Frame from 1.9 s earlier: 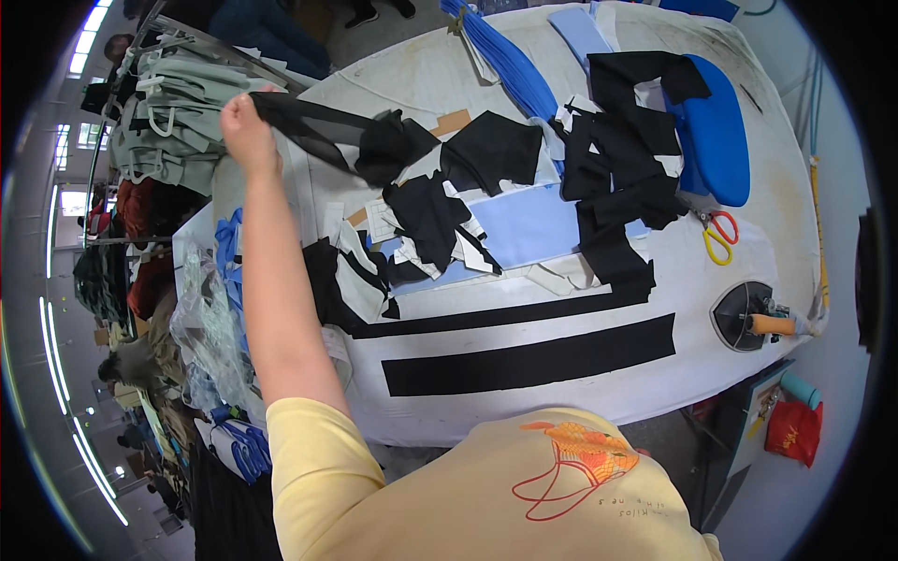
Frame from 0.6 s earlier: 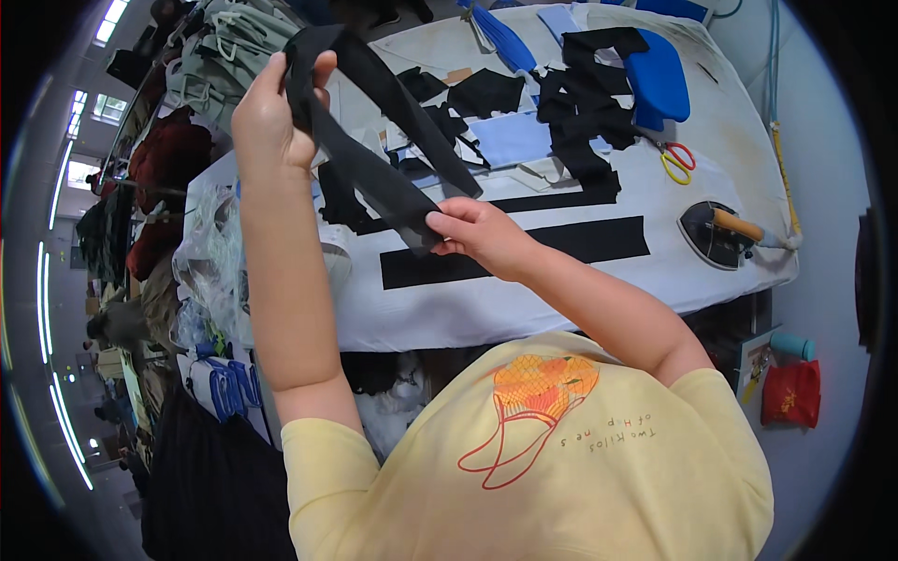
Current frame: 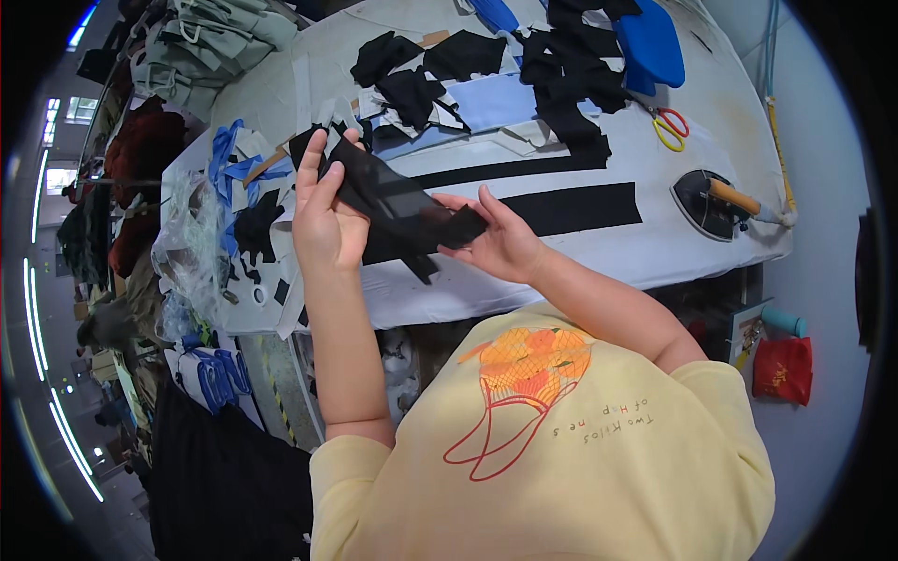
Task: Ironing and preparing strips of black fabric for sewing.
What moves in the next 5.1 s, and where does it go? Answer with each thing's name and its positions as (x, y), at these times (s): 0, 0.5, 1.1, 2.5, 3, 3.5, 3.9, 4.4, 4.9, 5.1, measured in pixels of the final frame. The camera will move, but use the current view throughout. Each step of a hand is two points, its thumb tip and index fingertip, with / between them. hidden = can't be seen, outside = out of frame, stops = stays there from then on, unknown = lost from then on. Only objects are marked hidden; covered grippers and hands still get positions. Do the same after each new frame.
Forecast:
sheer black interfacing strip: (390, 203) (389, 203) (473, 247) (510, 229) (543, 225) (512, 225) (509, 227) (518, 226) (512, 227) (510, 227)
left hand: (337, 165)/(324, 134) (260, 151)/(313, 98) (249, 225)/(239, 209) (318, 256)/(317, 243) (506, 263)/(499, 237) (379, 247)/(374, 243) (392, 250)/(381, 245) stops
right hand: (481, 183)/(433, 198) (425, 244)/(407, 230) (562, 225)/(555, 218) (627, 193)/(630, 196) (648, 167)/(649, 169) (626, 197)/(630, 198) (620, 202)/(631, 202) (635, 202)/(640, 203) (595, 228)/(610, 195) (596, 228)/(612, 194)

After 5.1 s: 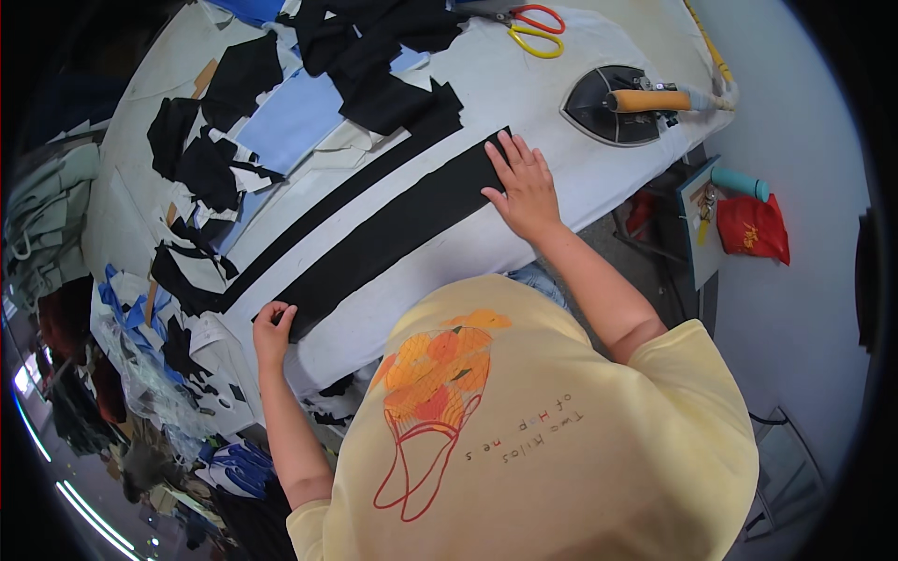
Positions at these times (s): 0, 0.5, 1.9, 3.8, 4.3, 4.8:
sheer black interfacing strip: (387, 233) (386, 240) (375, 251) (382, 244) (369, 249) (380, 232)
left hand: (293, 309)/(285, 308) (292, 328)/(279, 315) (257, 326)/(252, 323) (271, 318)/(263, 318) (269, 323)/(266, 329) (270, 328)/(269, 332)
right hand: (485, 190)/(489, 145) (442, 244)/(412, 209) (410, 284)/(371, 253) unknown

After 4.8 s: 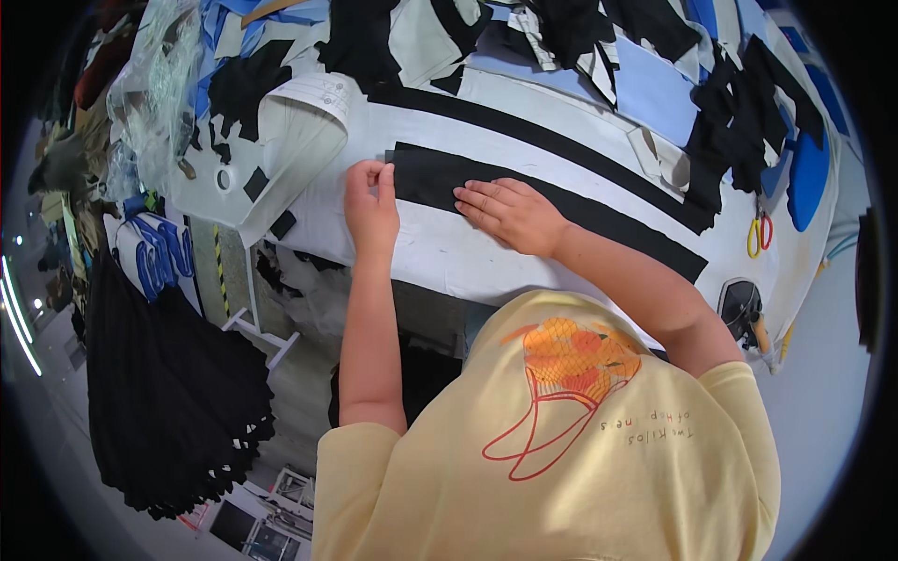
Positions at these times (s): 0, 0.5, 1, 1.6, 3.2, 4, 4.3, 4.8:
sheer black interfacing strip: (554, 205) (546, 196) (534, 204) stops
steam iron with wooden handle: (744, 311) (744, 311) (744, 311) (744, 311) (663, 265) (641, 263) (606, 241) (616, 255)
left hand: (391, 168)/(382, 171) (379, 164)/(370, 165) (433, 199)/(421, 157) (484, 219)/(496, 174) (448, 204)/(453, 162) (445, 208)/(447, 165) (419, 207)/(426, 166) unknown
right hand: (483, 224)/(461, 201) (440, 216)/(417, 187) (556, 270)/(546, 229) (600, 272)/(611, 235) (661, 280)/(665, 266) (652, 281)/(665, 261) (610, 248)/(615, 235) (613, 267)/(638, 240)

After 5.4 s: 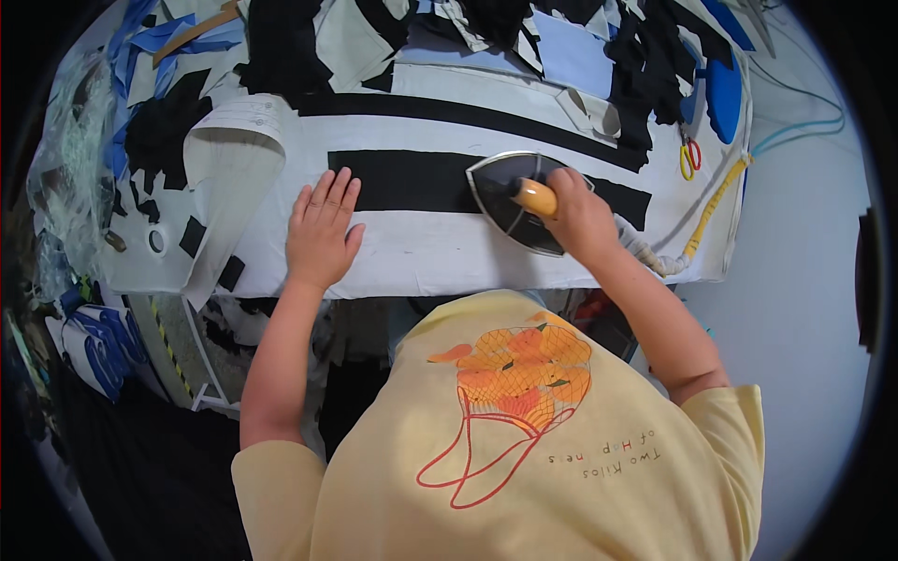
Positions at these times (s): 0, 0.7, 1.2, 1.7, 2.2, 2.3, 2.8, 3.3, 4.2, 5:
narrow black fabric strip: (477, 118) (477, 118) (477, 118) (477, 118) (477, 118) (483, 125) (536, 147) (706, 83) (719, 99) (719, 99)
steam iron with wooden handle: (526, 201) (353, 185) (376, 194) (587, 214) (674, 231) (683, 229) (703, 238) (703, 238) (651, 227) (610, 221)
left hand: (357, 226)/(355, 179) (303, 227)/(282, 197) (300, 228)/(282, 200) (288, 223)/(277, 201) (423, 152)/(425, 134) (474, 135)/(477, 111) (519, 145)/(509, 126) (631, 23)/(630, 5) (480, 226)/(492, 196) (380, 206)/(376, 165)
right hand: (539, 211)/(551, 186) (379, 190)/(381, 170) (408, 196)/(404, 177) (603, 225)/(602, 207) (678, 238)/(689, 223) (678, 233)/(695, 208) (590, 161)/(588, 149) (750, 130)/(757, 130) (635, 231)/(634, 221) (599, 235)/(612, 211)

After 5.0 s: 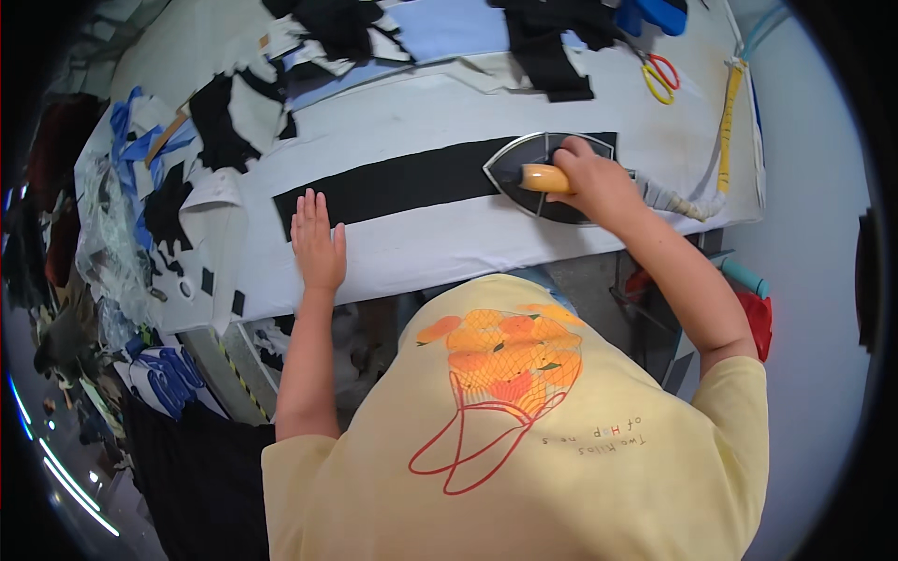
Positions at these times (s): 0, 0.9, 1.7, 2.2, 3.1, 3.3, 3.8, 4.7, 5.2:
steam iron with wooden handle: (544, 177) (343, 221) (697, 169) stops
red and yellow handled scissors: (652, 70) (652, 70) (652, 70) (653, 72) (698, 171) (556, 272) (349, 311) (308, 284) (303, 277)
left hand: (339, 225)/(321, 192) (288, 246)/(268, 230) (292, 195)/(280, 183) (275, 204)/(268, 201) (292, 207)/(288, 208) (287, 208)/(284, 193) (296, 199)/(284, 193) (292, 225)/(295, 229) (292, 226)/(296, 231)
right hand: (556, 196)/(563, 166) (385, 217)/(371, 200) (704, 162)/(715, 157) (659, 94)/(662, 91) (680, 174)/(678, 160) (548, 269)/(552, 247) (348, 313)/(361, 319) (295, 278)/(310, 308) (291, 270)/(310, 304)

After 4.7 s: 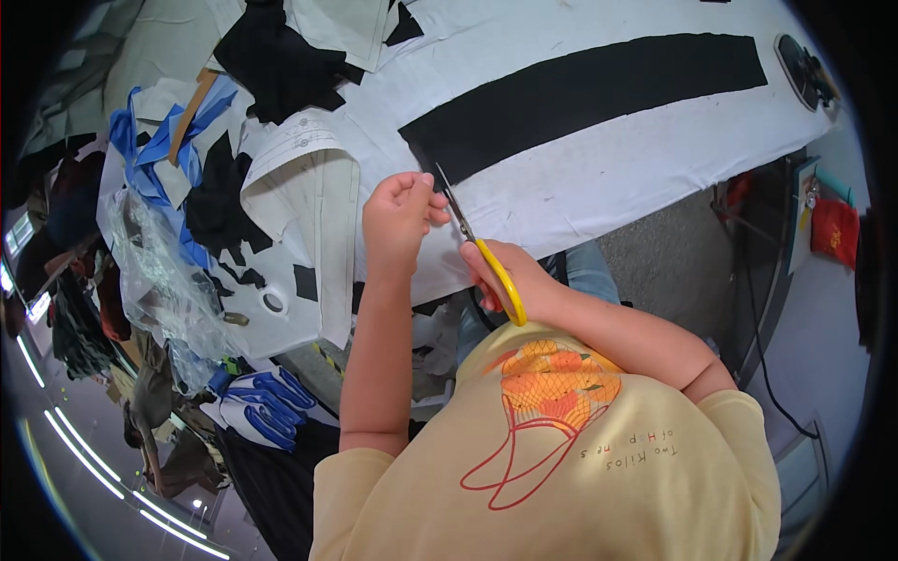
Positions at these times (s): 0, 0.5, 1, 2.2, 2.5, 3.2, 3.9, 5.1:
red and yellow handled scissors: (480, 250) (472, 240) (469, 229) (462, 206) (461, 204) (490, 235) (641, 25) outside
white paper pattern strip: (309, 175) (309, 175) (309, 175) (309, 175) (309, 175) (309, 175) (306, 174) (696, 161)
small black interfacing offcut: hidden hidden hidden hidden hidden (391, 231) hidden (437, 275)
left hand: (426, 174)/(427, 179) (427, 174)/(429, 181) (427, 177)/(430, 182) (427, 181)/(431, 185) (429, 181)/(431, 185) (380, 230)/(380, 236) (384, 152)/(326, 155) (550, 323)/(549, 261)
right hand: (455, 245)/(478, 282) (449, 235)/(479, 277) (446, 226)/(476, 266) (437, 198)/(459, 245) (437, 195)/(460, 242) (465, 229)/(517, 264) (656, 39)/(651, 18) (744, 21)/(690, 13)

